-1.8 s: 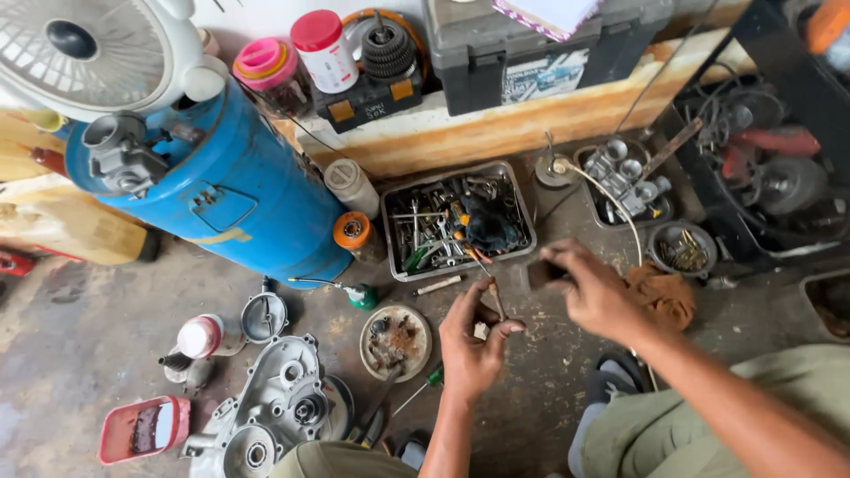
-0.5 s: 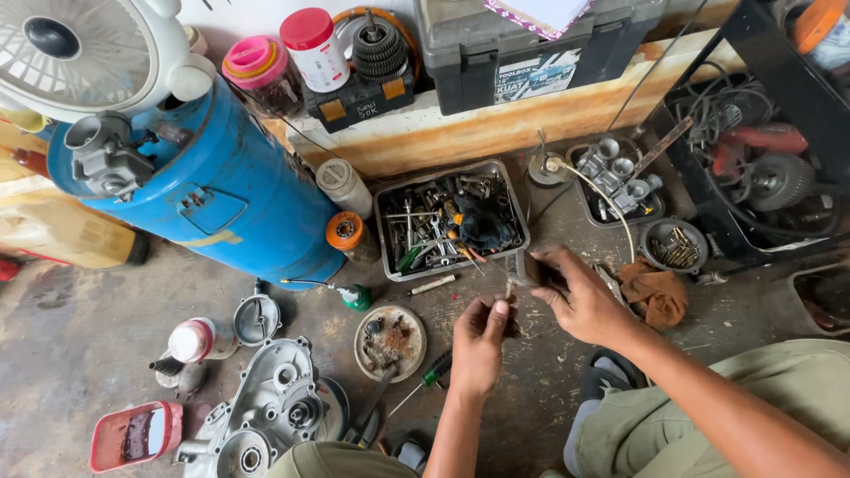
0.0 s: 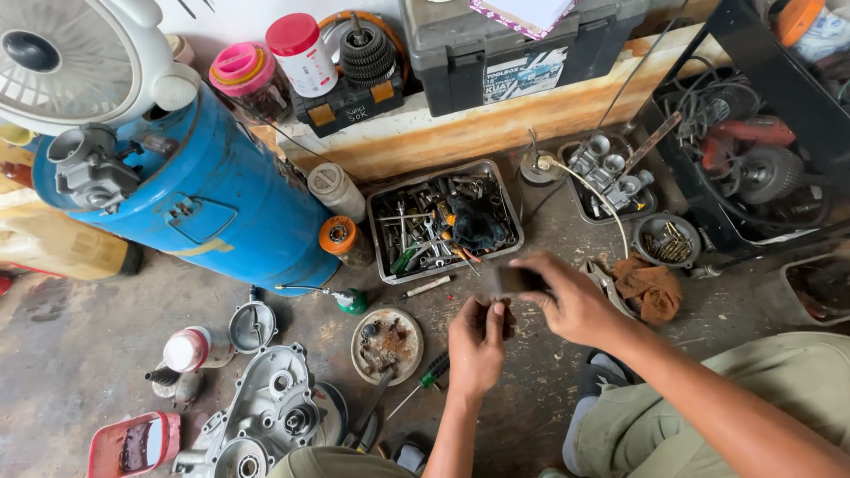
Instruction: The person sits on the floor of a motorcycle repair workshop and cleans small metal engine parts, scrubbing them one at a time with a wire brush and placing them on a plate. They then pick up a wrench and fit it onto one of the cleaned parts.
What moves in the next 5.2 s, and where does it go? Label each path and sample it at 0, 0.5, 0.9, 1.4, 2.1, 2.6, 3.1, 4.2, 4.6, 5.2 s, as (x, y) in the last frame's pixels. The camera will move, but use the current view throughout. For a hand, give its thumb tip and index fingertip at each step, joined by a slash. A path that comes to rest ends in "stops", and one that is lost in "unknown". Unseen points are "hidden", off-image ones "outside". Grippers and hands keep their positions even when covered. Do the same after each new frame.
wire brush: (510, 280) (520, 282) (504, 290) (512, 291) (516, 282) (522, 274) (514, 279) (538, 260) (510, 285) (503, 298)
small metal bolts: (497, 305) (498, 310) (490, 311) (491, 315) (492, 309) (496, 300) (493, 305) (485, 297) (486, 308) (483, 320)
left hand: (502, 307)/(506, 308) (498, 311)/(499, 323) (497, 309)/(501, 309) (498, 318)/(498, 323) (495, 310)/(497, 322) (496, 309)/(504, 320) (496, 306)/(499, 317) (484, 307)/(488, 301) (492, 310)/(496, 317) (494, 310)/(500, 309)
right hand: (522, 291)/(515, 266) (559, 282)/(537, 267) (541, 291)/(515, 265) (550, 283)/(522, 266) (552, 274)/(527, 262) (561, 265)/(538, 254) (552, 274)/(526, 257) (554, 275)/(550, 245) (545, 283)/(525, 268) (534, 291)/(513, 275)

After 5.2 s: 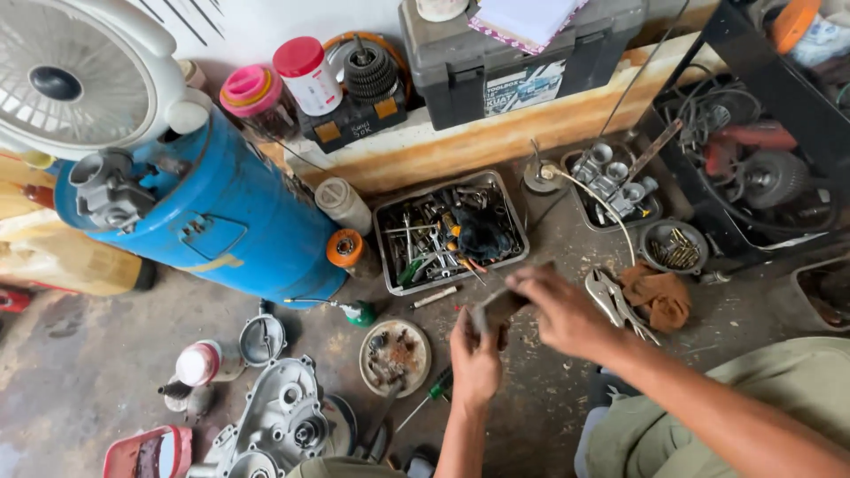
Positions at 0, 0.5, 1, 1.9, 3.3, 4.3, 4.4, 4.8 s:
wire brush: (502, 305) (502, 307) (501, 313) (506, 303) (538, 257) (523, 283) (531, 275) (510, 303)
small metal bolts: (483, 328) (484, 333) (481, 335) (484, 324) (496, 317) (485, 312) (489, 308) (482, 310)
left hand: (494, 317)/(500, 316) (494, 333)/(501, 318) (496, 324)/(498, 324) (492, 319)/(496, 316) (495, 321)/(498, 321) (479, 317)/(484, 319) (480, 319)/(484, 311) (481, 307)/(485, 305)
right hand: (533, 298)/(511, 282) (534, 297)/(512, 284) (536, 305)/(510, 290) (542, 300)/(518, 284) (576, 265)/(557, 245) (565, 283)/(533, 269) (557, 280)/(543, 260) (523, 305)/(515, 286)

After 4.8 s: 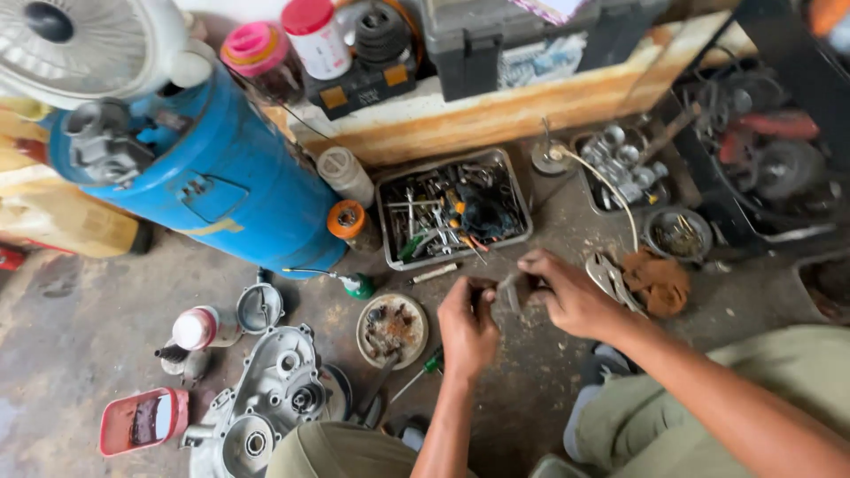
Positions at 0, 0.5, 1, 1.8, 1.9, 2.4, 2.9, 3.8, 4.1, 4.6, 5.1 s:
wire brush: (518, 288) (542, 263) (531, 266) (530, 266) (529, 268) (532, 264) (528, 274) (521, 280) (516, 281) (525, 279) (528, 267)
left hand: (491, 290)/(494, 288) (491, 286)/(495, 285) (491, 291)/(494, 287) (502, 291)/(498, 286) (497, 289)/(496, 287) (481, 293)/(488, 301) (496, 292)/(505, 304) (501, 292)/(503, 297) (496, 290)/(502, 301) (487, 286)/(498, 295) (481, 288)/(486, 295)
right hand: (531, 292)/(525, 272) (546, 281)/(554, 260) (539, 296)/(537, 268) (539, 287)/(538, 260) (539, 288)/(538, 263) (560, 276)/(554, 261) (562, 284)/(540, 260) (545, 287)/(537, 264) (549, 282)/(532, 265) (536, 291)/(537, 265) (533, 285)/(539, 260)

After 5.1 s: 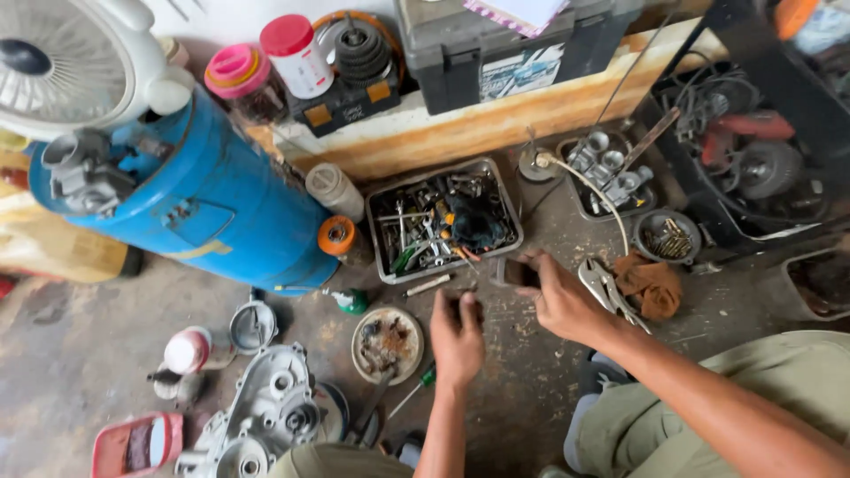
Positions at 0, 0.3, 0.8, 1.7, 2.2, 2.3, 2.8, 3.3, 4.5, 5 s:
wire brush: (514, 272) (503, 289) (500, 288) (515, 272) (511, 273) (527, 274) (524, 269) (523, 266) (506, 287) (536, 250)
right hand: (519, 289)/(524, 265) (523, 294)/(514, 273) (519, 299)/(519, 276) (544, 293)/(534, 269) (551, 309)/(540, 274) (517, 286)/(530, 264) (531, 288)/(535, 262) (534, 289)/(538, 265) (510, 295)/(516, 271) (546, 276)/(554, 255)

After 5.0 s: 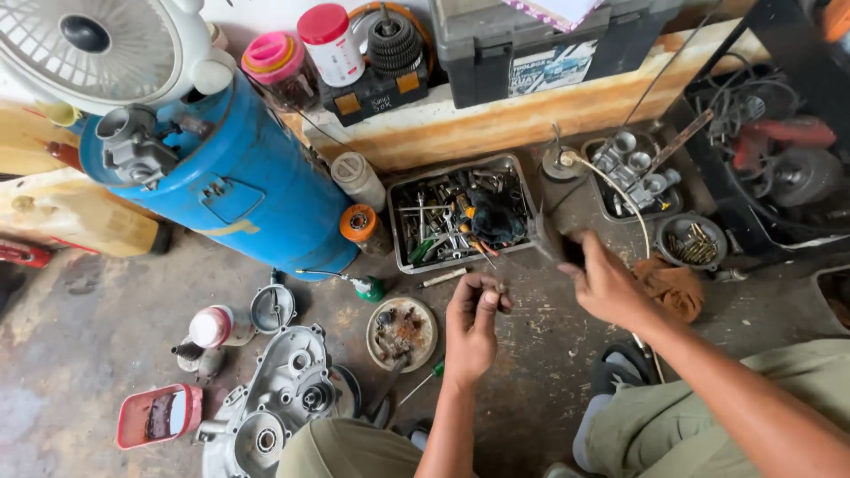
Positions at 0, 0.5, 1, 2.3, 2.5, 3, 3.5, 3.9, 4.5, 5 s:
wire brush: (554, 243) (523, 287) (518, 294) (551, 246) (541, 249) (533, 258) (534, 274) (536, 274) (541, 267) (550, 261)
small metal bolts: (498, 291) (494, 295) (492, 298) (492, 300) (490, 306) (482, 293) (511, 303) (513, 295) (516, 300) (521, 296)
left hand: (491, 287)/(502, 292) (493, 288)/(503, 290) (494, 289)/(503, 295) (488, 291)/(495, 297) (485, 299)/(492, 301) (474, 296)/(485, 276) (520, 310)/(516, 296) (516, 305)/(493, 285) (534, 307)/(496, 270) (526, 306)/(499, 271)
right hand: (562, 269)/(571, 249) (542, 289)/(525, 259) (555, 280)/(514, 261) (582, 257)/(559, 234) (554, 259)/(545, 234) (537, 284)/(530, 254) (531, 297)/(530, 268) (534, 300)/(530, 268) (538, 297)/(538, 264) (545, 295)/(547, 260)

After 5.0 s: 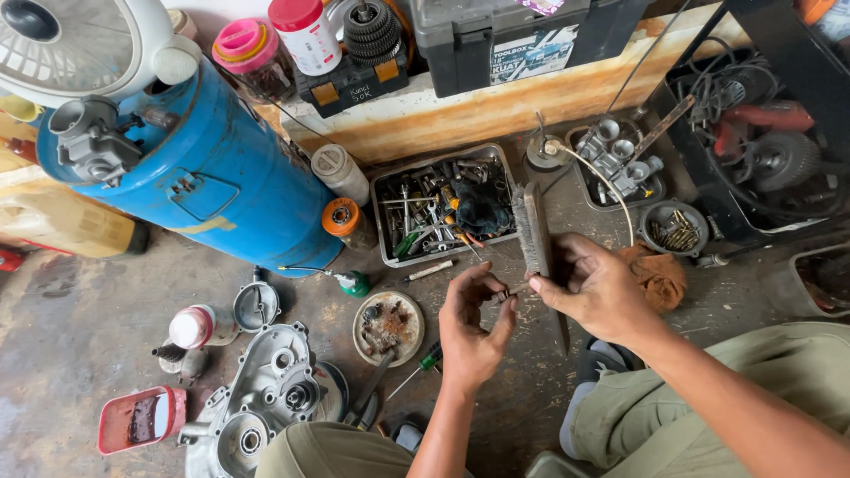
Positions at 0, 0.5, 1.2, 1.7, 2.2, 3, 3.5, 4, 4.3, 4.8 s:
wire brush: (539, 255) (545, 255) (531, 258) (528, 260) (539, 260) (529, 253) (509, 260) (521, 257) (531, 248) (536, 242)
small metal bolts: (511, 291) (515, 291) (505, 299) (497, 297) (508, 300) (487, 278) (509, 289) stops
left hand: (516, 301)/(488, 266) (520, 306)/(504, 291) (525, 303)/(506, 280) (522, 301)/(510, 287) (518, 303)/(509, 293) (485, 286)/(484, 279) (532, 304)/(501, 270) (532, 308)/(467, 260) (535, 310)/(464, 262) (527, 305)/(464, 267)
right hand: (536, 289)/(536, 254) (536, 290)/(539, 255) (532, 297)/(531, 263) (525, 299)/(525, 265) (536, 290)/(529, 262) (536, 283)/(526, 249) (525, 292)/(519, 255) (552, 273)/(534, 248) (566, 256)/(545, 245) (568, 251)/(561, 236)

